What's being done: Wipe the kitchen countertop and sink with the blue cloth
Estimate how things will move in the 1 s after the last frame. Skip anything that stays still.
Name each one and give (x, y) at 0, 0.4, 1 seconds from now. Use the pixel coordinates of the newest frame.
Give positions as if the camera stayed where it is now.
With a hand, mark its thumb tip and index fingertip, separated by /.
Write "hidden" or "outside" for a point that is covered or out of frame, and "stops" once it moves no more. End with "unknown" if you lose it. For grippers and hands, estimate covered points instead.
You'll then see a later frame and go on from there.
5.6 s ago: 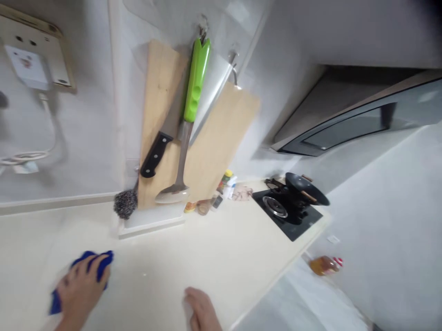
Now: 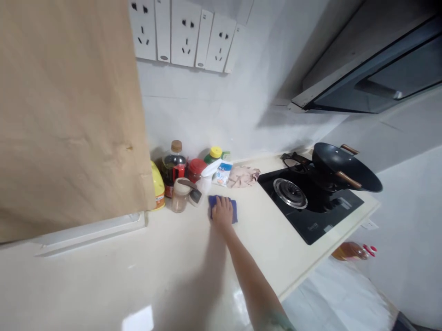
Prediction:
blue cloth: (222, 210) (211, 246) outside
right hand: (217, 207)/(218, 198) (202, 244)/(204, 230) outside

